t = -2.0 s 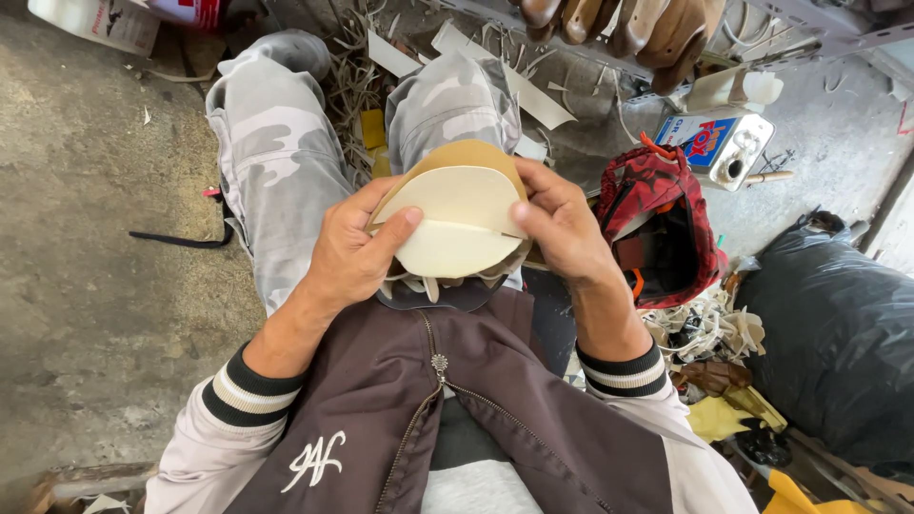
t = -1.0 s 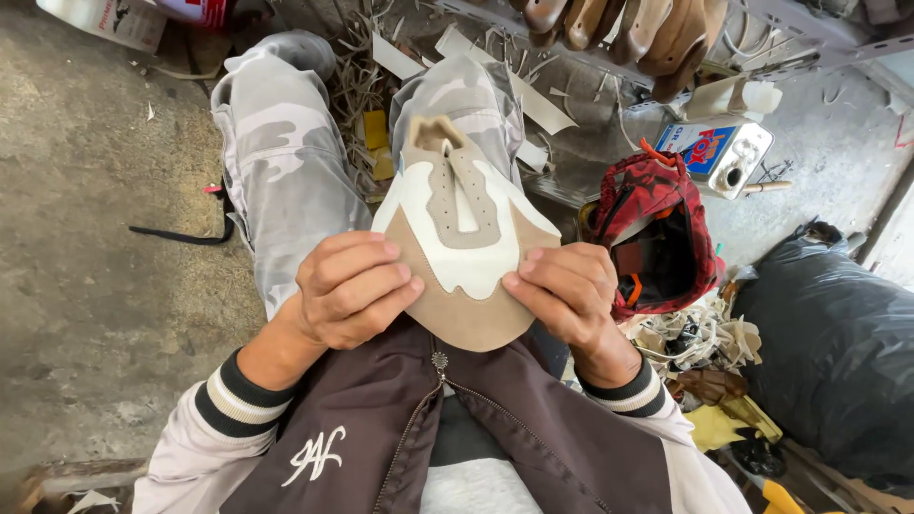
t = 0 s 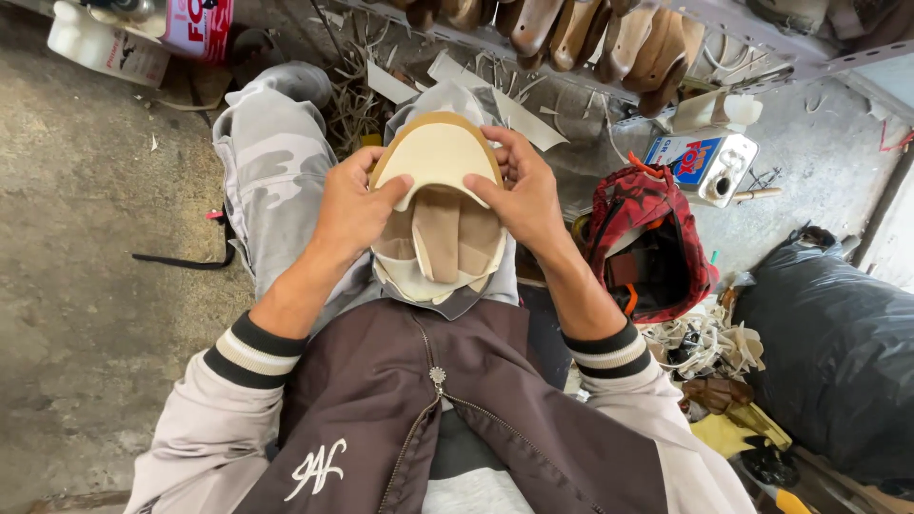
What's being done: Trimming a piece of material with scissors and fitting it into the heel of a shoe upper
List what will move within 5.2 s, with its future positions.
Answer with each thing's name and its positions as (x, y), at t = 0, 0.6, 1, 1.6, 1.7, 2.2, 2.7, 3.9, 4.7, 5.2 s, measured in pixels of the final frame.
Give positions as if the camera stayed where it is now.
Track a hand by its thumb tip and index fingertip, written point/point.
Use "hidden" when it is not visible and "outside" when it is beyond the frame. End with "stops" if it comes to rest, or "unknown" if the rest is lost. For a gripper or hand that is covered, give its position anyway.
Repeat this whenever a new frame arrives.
beige and white shoe upper: (440, 228) (438, 225) (434, 219) (400, 215) stops
cream semicircular piece: (437, 154) (436, 156) (435, 150) (316, 138) (292, 117) (268, 78) (297, 132) (306, 130) (332, 157) (344, 165)
red-handled scissors: hidden hidden hidden outside outside outside (451, 257) (456, 256) (452, 246) (455, 243)
left hand: (405, 177)/(402, 156) (407, 173)/(395, 134) (405, 171)/(393, 136) (346, 140)/(325, 105) (333, 117)/(316, 85) (327, 89)/(299, 53) (367, 137)/(333, 103) (376, 136)/(347, 112) (395, 157)/(348, 119) (411, 164)/(373, 124)
right hand: (471, 179)/(490, 133) (497, 158)/(496, 141) (482, 144)/(489, 124) outside outside outside (441, 298)/(434, 269) (446, 290)/(452, 280) (438, 280)/(444, 275) (441, 273)/(446, 266)

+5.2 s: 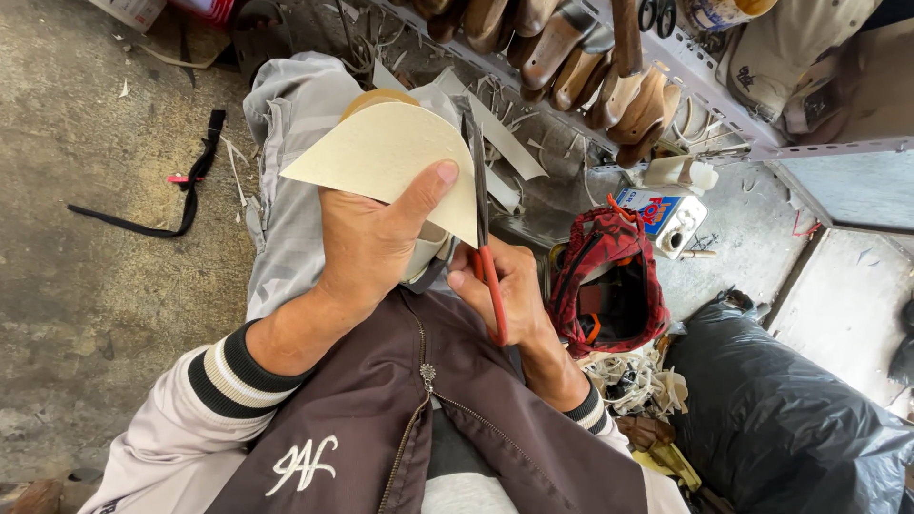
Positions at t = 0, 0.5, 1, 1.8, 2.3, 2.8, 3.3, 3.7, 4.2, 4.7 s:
cream semicircular piece: (388, 154) (383, 160) (401, 162) (417, 178) (418, 184) (419, 201) (420, 216) (424, 229) (427, 240) (467, 163)
red-handled scissors: (483, 246) (482, 251) (478, 239) (473, 239) (473, 243) (476, 251) (475, 252) (478, 253) (481, 256) (576, 177)
left hand: (453, 166)/(424, 122) (446, 166)/(425, 131) (429, 193)/(415, 206) (427, 215)/(409, 227) (421, 226)/(406, 233) (417, 241)/(397, 247) (413, 255)/(394, 259) (413, 266)/(393, 268) (415, 274)/(391, 276) (418, 166)/(401, 124)
right hand: (449, 275)/(452, 270) (450, 279)/(462, 285) (458, 280)/(448, 261) (448, 278)/(445, 269) (454, 289)/(453, 280) (454, 295)/(456, 290) (455, 294)/(462, 293) (458, 295)/(473, 298) (456, 293)/(478, 302) (506, 201)/(518, 192)

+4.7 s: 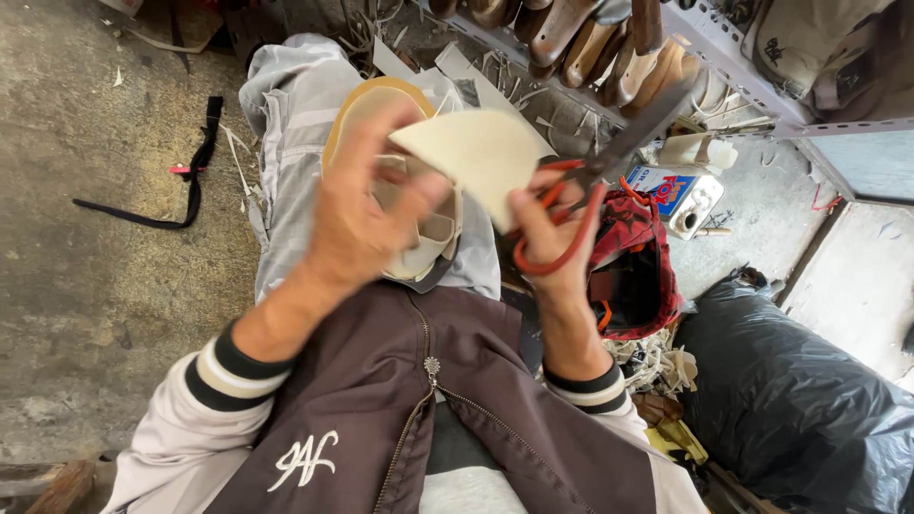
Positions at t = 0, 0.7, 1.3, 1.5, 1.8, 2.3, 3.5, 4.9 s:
beige and white shoe upper: (407, 207) (399, 189) (411, 189) (453, 184) (457, 233) (434, 214) (449, 225) (465, 268)
cream semicircular piece: (478, 154) (546, 128) (558, 139) (589, 125) (456, 145) (441, 145) (446, 161) (474, 215)
red-handled scissors: (597, 171) (634, 160) (641, 175) (678, 169) (576, 134) (532, 141) (534, 137) (600, 192)
left hand: (428, 166)/(409, 120) (375, 134)/(380, 75) (388, 134)/(379, 138) (432, 195)/(456, 180) (434, 214)/(443, 210) (421, 182)/(390, 125) (433, 201)/(421, 188) (449, 231)/(456, 217)
right hand: (520, 193)/(533, 183) (569, 169)/(577, 171) (580, 178)/(590, 181) (598, 178)/(606, 173) (509, 170)/(519, 154) (488, 165)/(495, 156) (495, 166)/(499, 156) (517, 230)/(548, 204)

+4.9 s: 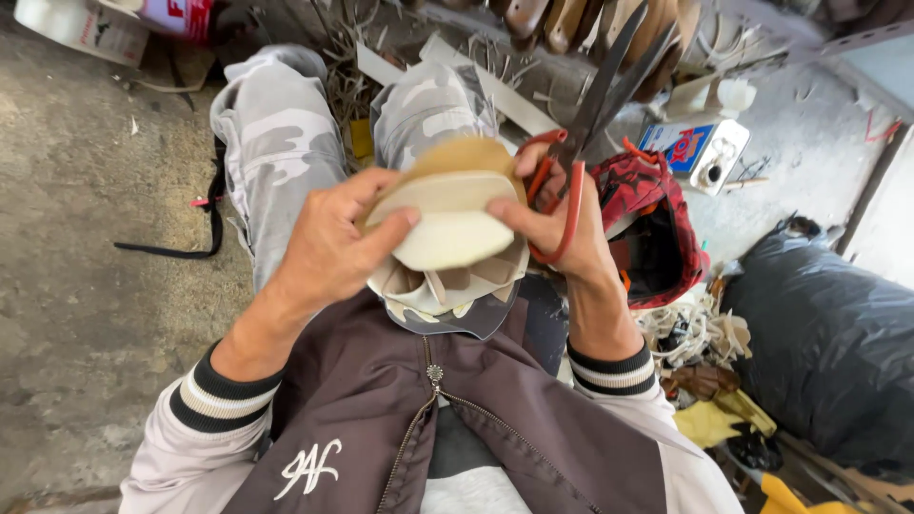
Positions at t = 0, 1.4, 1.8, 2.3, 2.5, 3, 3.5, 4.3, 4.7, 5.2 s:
beige and white shoe upper: (448, 250) (412, 207) (410, 190) (345, 163) (353, 173) (374, 171) (374, 171) (374, 171) (374, 171) (383, 187)
cream semicircular piece: (446, 194) (384, 154) (392, 121) (476, 106) (482, 36) outside outside stops
red-handled scissors: (571, 150) (551, 87) (451, 89) (532, 85) (544, 12) outside outside outside stops
pink semicircular piece with green print: hidden hidden hidden outside outside outside outside outside (336, 24) (441, 122)
left hand: (415, 213)/(419, 197) (362, 169)/(349, 151) (366, 140)/(374, 120) (335, 226)/(329, 188) (340, 232)/(341, 203) outside outside outside (272, 47)/(261, 22) (335, 154)/(332, 136)
right hand: (491, 203)/(522, 172) (500, 130)/(539, 119) (432, 115)/(440, 81) (496, 110)/(507, 109) (509, 41)/(518, 30) outside outside (548, 8)/outside (431, 73)/(427, 68) (490, 139)/(486, 127)

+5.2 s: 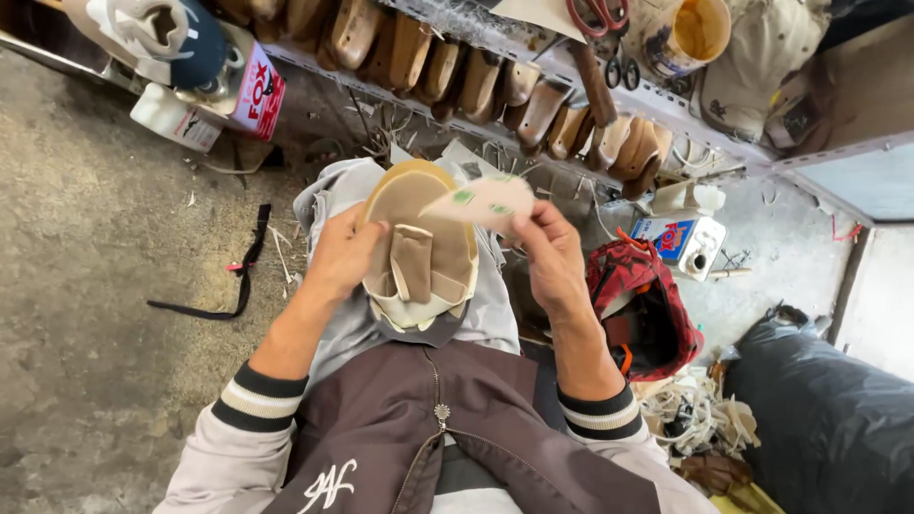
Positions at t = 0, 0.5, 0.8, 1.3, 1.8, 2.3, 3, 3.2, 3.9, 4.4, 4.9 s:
beige and white shoe upper: (418, 254) (451, 274) (456, 274) (456, 273) (453, 257) (462, 274) (459, 268) (459, 266) (464, 256) (474, 293) (476, 322)
pink semicircular piece with green print: (483, 203) (454, 224) (461, 217) (455, 218) (438, 262) (454, 207) (456, 204) (457, 201) (469, 195) (490, 243) (489, 285)
left hand: (385, 225)/(383, 211) (427, 239)/(430, 227) (405, 211)/(413, 223) (415, 216)/(422, 221) (433, 230)/(434, 220) (433, 253)/(436, 234) (432, 251)/(435, 227) (435, 240)/(438, 219) (442, 223)/(441, 219) (453, 260)/(459, 246) (447, 288)/(450, 268)
right hand: (515, 217)/(511, 209) (485, 235)/(483, 230) (486, 234)/(486, 228) (483, 225)/(480, 220) (465, 264)/(465, 263) (489, 228)/(496, 202) (490, 228)/(495, 207) (489, 226)/(496, 207) (538, 220)/(525, 204) (498, 275)/(507, 267) (564, 266)/(543, 240)

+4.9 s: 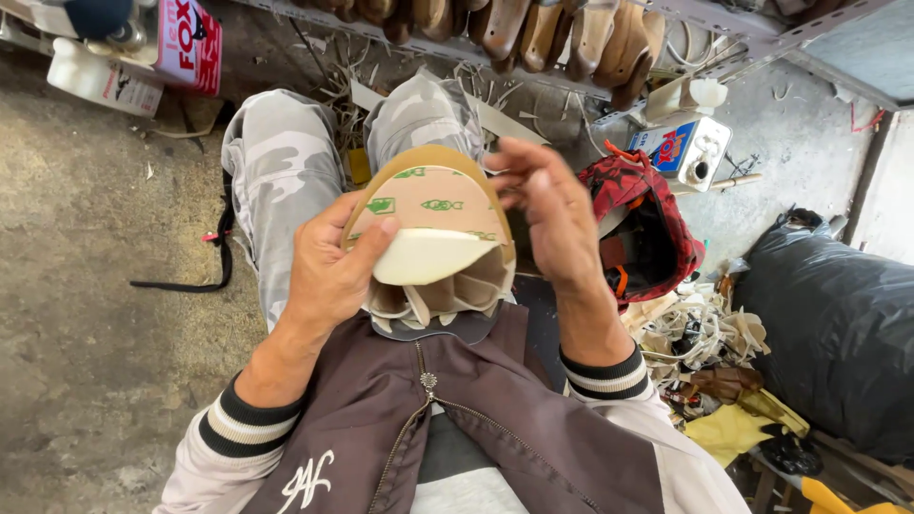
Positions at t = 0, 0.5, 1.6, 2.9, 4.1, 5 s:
beige and white shoe upper: (433, 254) (370, 199) stops
red-handled scissors: hidden hidden (485, 119) (444, 207) (438, 216) (436, 207)
pink semicircular piece with green print: (428, 204) (436, 64) (280, 33) (281, 91) (276, 109) (304, 139)
left hand: (394, 219)/(395, 196) (316, 166)/(288, 124) (352, 63)/(341, 50) (349, 122)/(337, 109) (337, 118)/(323, 108) (371, 146)/(363, 145)
right hand: (527, 178)/(503, 152) (483, 104)/(488, 97) (451, 163)/(464, 169) (421, 235)/(441, 246) (416, 246)/(428, 247) (409, 242)/(419, 241)

